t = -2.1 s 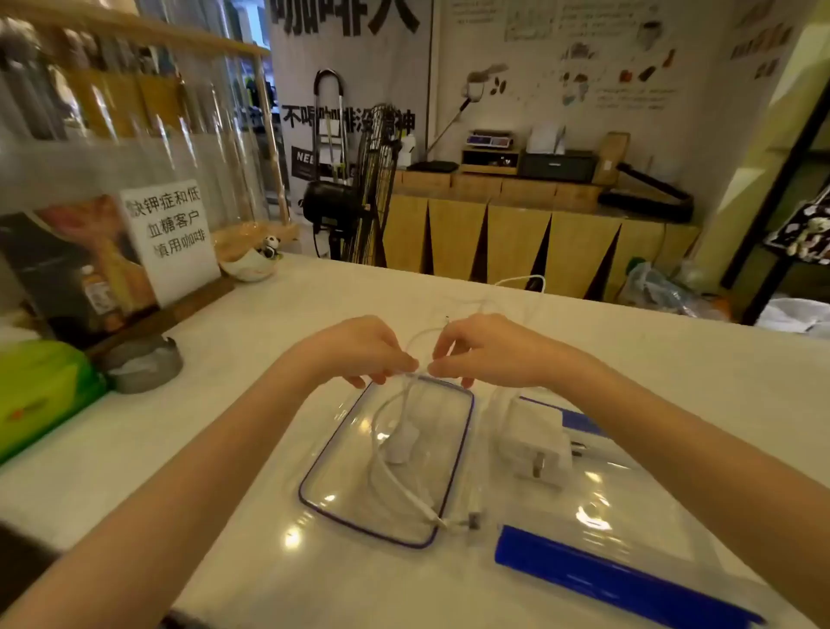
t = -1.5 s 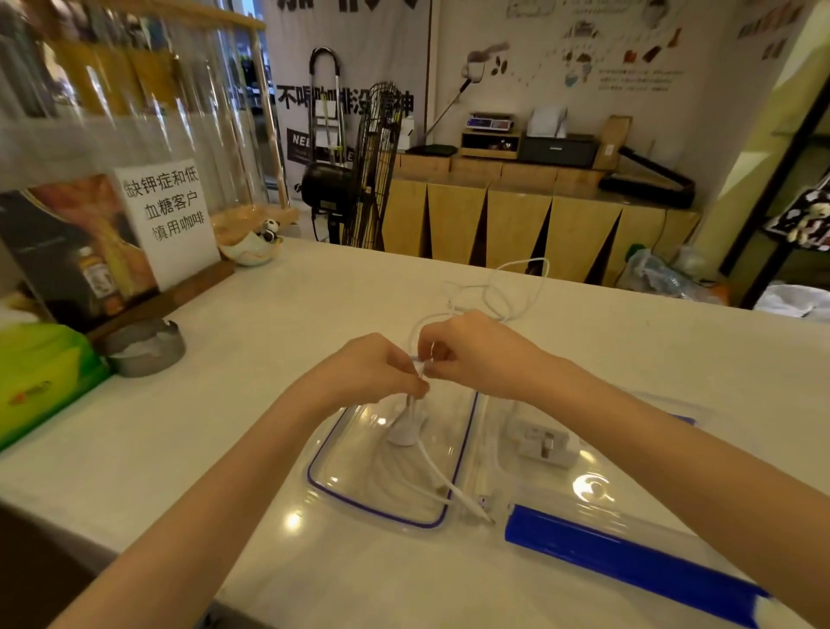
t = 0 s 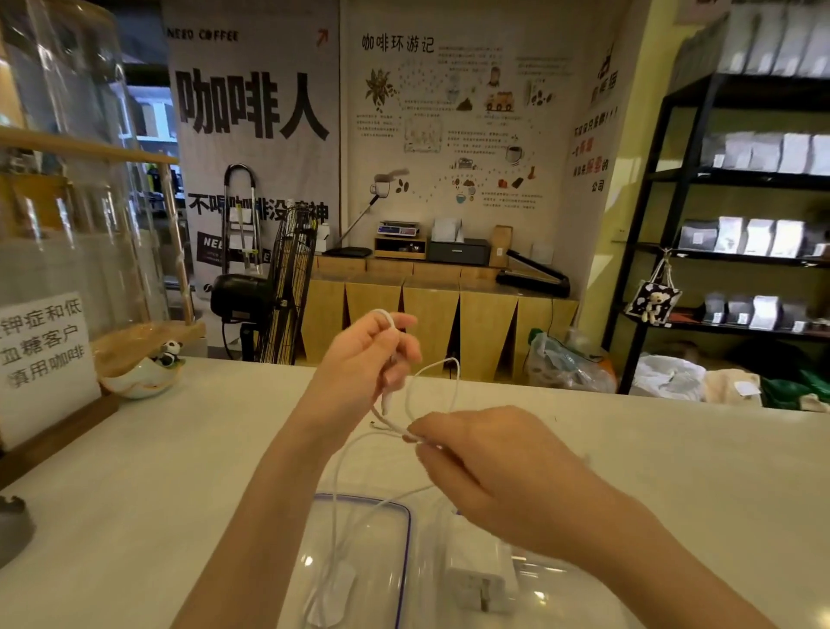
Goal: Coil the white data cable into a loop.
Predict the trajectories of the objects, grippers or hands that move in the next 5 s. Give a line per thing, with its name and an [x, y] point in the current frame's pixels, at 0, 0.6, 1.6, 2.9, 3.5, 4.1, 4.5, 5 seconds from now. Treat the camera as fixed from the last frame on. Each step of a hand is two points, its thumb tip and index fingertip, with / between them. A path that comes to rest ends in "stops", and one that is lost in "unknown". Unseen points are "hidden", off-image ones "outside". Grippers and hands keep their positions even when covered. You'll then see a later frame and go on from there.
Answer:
white data cable: [390, 419] [407, 364] [401, 379] [377, 378] [351, 341] [356, 371] [387, 395] [382, 354]
left hand: [396, 331]/[423, 329] [423, 337]/[427, 389] [406, 353]/[422, 405] [393, 350]/[396, 407] unknown
right hand: [405, 436]/[395, 434] [442, 335]/[427, 314] [439, 341]/[419, 331] [399, 355]/[384, 343] [383, 380]/[346, 383] [388, 419]/[356, 422] [448, 326]/[434, 337] [385, 435]/[358, 422]

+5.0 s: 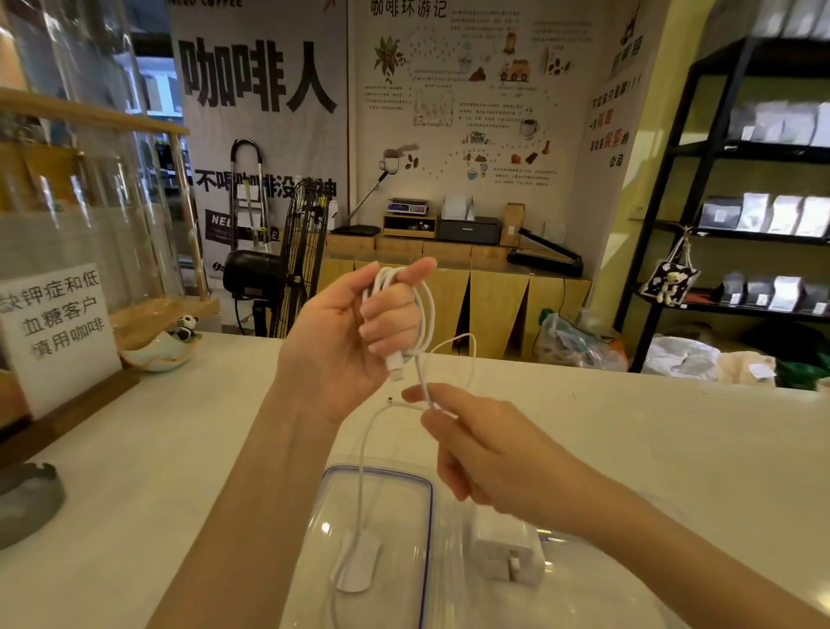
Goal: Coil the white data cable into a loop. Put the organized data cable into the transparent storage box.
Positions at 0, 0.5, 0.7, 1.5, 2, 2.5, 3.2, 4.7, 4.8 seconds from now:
white data cable: [418, 322] [443, 375] [459, 381] [529, 373] [516, 389] [505, 364] [519, 363] [613, 568] [612, 568]
left hand: [392, 267]/[440, 269] [479, 325]/[493, 378] [489, 306]/[499, 423] [523, 344]/[531, 380] [504, 356]/[516, 383] [497, 329]/[500, 372] [508, 334]/[502, 379] [592, 527]/[577, 534] [586, 527]/[574, 531]
right hand: [417, 406]/[387, 392] [453, 387]/[439, 390] [468, 373]/[474, 313] [551, 320]/[542, 379] [534, 347]/[503, 355] [523, 335]/[516, 314] [557, 318]/[526, 359] [648, 543]/[660, 557] [648, 551]/[653, 557]

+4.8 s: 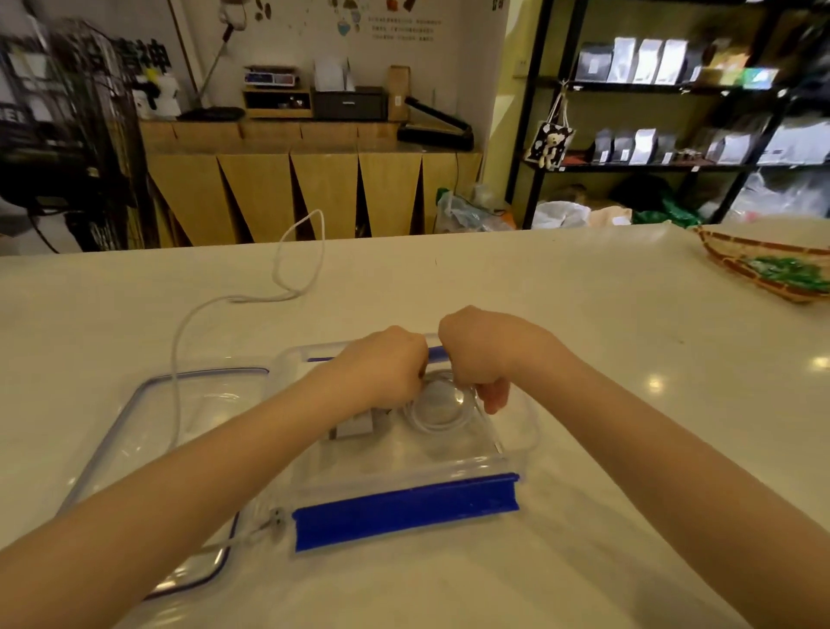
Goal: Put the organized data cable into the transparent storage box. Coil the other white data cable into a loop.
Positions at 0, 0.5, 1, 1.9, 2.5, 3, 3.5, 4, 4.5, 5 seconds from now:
white data cable with USB-A plug: [223, 300] [223, 300] [223, 300] [215, 319] [291, 244] [219, 305] [258, 229] [200, 214] [238, 257] [236, 211]
left hand: [417, 373]/[411, 380] [417, 367]/[422, 370] [203, 359]/[196, 359] [122, 306]/[164, 330] [201, 145]/[244, 200] [68, 95]/[150, 115] [187, 172]/[232, 241] [17, 69]/[66, 57] [160, 167]/[197, 189] [157, 158]/[191, 219]
right hand: [466, 380]/[466, 384] [466, 377]/[461, 370] [228, 345]/[226, 350] [130, 351]/[147, 354] [251, 151]/[242, 91] [142, 332]/[182, 335] [158, 177]/[137, 190] [168, 256]/[118, 250] [160, 238]/[148, 247] [152, 150]/[111, 128]

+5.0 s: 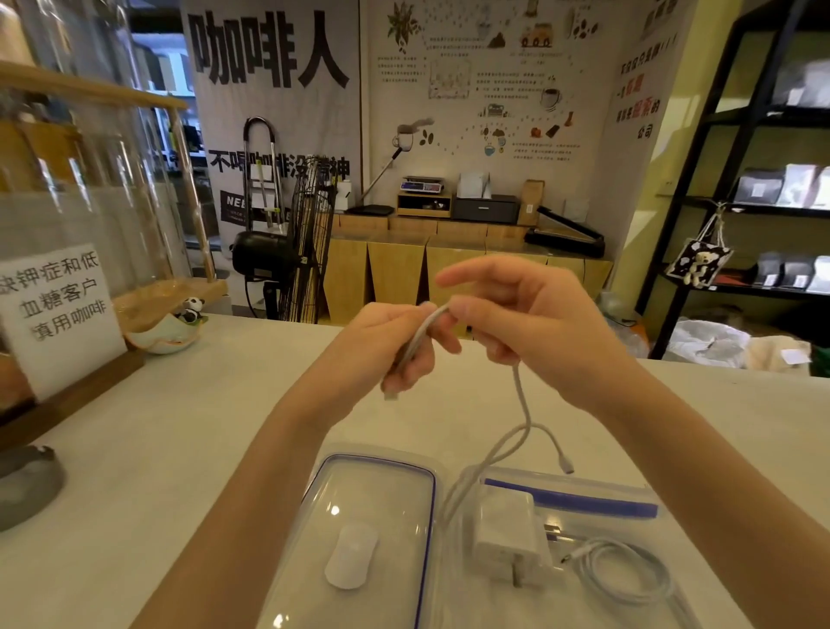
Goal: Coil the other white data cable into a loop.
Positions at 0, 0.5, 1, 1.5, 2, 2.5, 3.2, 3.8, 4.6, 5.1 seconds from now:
white data cable with USB-A plug: [434, 322] [393, 305] [354, 330] [421, 351] [378, 296] [373, 294] [404, 303] [455, 356] [527, 408] [554, 370]
left hand: [434, 298]/[452, 352] [363, 226]/[376, 243] [333, 239]/[378, 257] [434, 305]/[429, 396] [338, 232]/[375, 233] [401, 276]/[426, 291] [391, 232]/[406, 268] [486, 323]/[501, 378] [526, 310]/[559, 400] [534, 337]/[567, 366]
right hand: [451, 302]/[430, 285] [414, 326]/[386, 333] [387, 403]/[354, 392] [455, 305]/[444, 305] [398, 369]/[382, 358] [416, 375]/[390, 392] [436, 357]/[403, 357] [454, 425]/[463, 426] [520, 342]/[516, 347] [574, 304]/[565, 324]

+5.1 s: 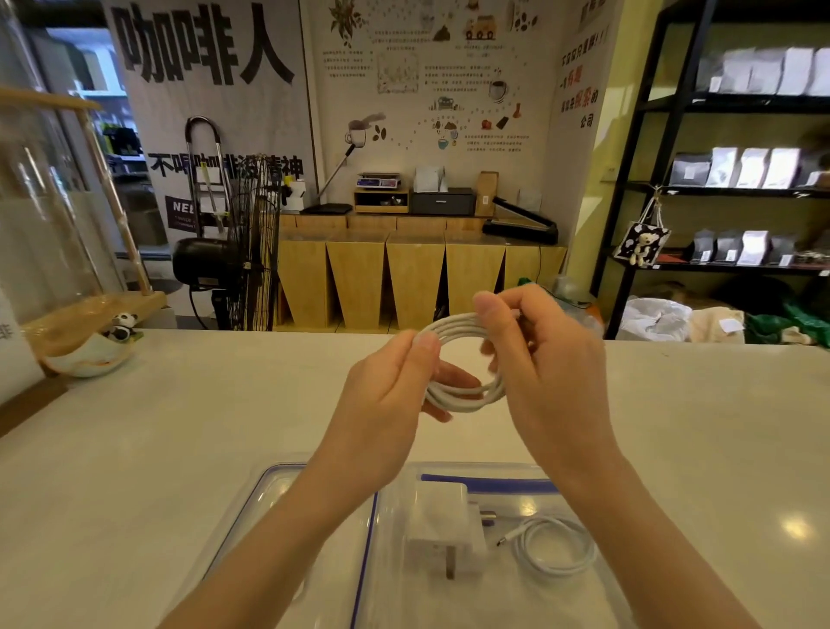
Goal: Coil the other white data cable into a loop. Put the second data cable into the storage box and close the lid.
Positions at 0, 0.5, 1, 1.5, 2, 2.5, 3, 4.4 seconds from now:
white data cable with USB-A plug: [463, 362] [430, 380] [429, 382] [434, 379] [444, 381] [482, 526] [537, 565] [510, 609]
left hand: [438, 332]/[472, 357] [422, 341]/[442, 369] [423, 345]/[443, 368] [426, 357]/[455, 366] [427, 331]/[427, 389] [494, 489]/[487, 527] [537, 535]/[529, 514] [376, 525]/[404, 510]
right hand: [468, 296]/[469, 316] [414, 390]/[391, 390] [431, 359]/[428, 354] [430, 356]/[424, 302] [451, 318]/[453, 399] [494, 479]/[543, 516] [542, 525]/[550, 547] [414, 450]/[403, 459]

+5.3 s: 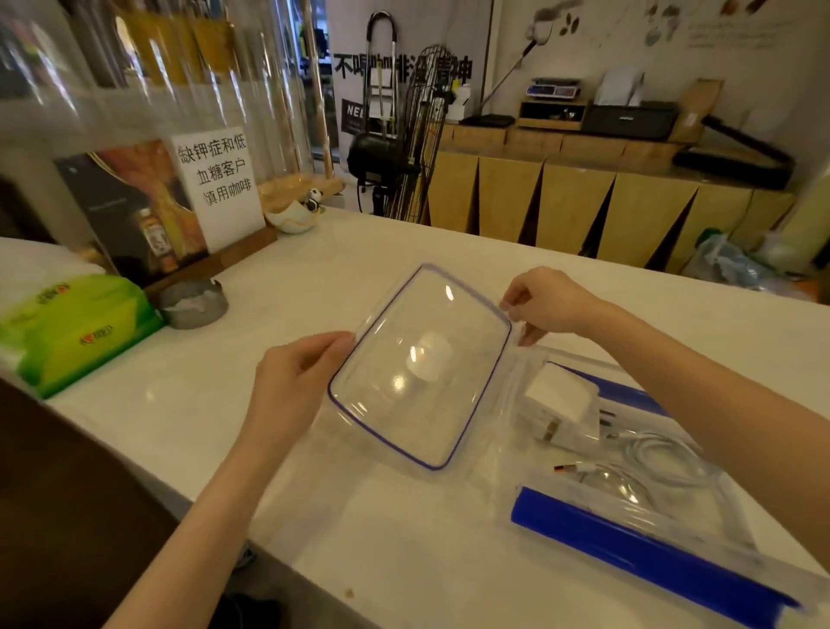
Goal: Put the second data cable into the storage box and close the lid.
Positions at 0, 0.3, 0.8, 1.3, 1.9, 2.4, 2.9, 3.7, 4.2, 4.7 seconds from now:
clear box lid with blue seal: [420, 364] [480, 268] [687, 393] [669, 433] [650, 431] [657, 435] [648, 434] [652, 430] [630, 420] [625, 421]
transparent storage box with blue latches: [635, 477] [635, 477] [635, 477] [635, 477] [635, 477] [635, 477] [631, 485] [641, 468] [624, 454] [617, 455]
left hand: [347, 335]/[363, 331] [406, 248]/[439, 265] [634, 464]/[650, 387] [607, 497]/[622, 439] [586, 507]/[605, 436] [596, 500]/[604, 451] [586, 546]/[595, 453] [652, 429]/[644, 405] [618, 376]/[593, 372] [619, 359]/[605, 360]
right hand: [503, 313]/[498, 309] [582, 233]/[579, 223] outside/[791, 339] [799, 420]/[796, 395] [784, 425]/[780, 395] [677, 560]/[669, 495] [662, 571]/[669, 493] [691, 444]/[664, 422] [640, 367]/[648, 379] [649, 364]/[643, 360]

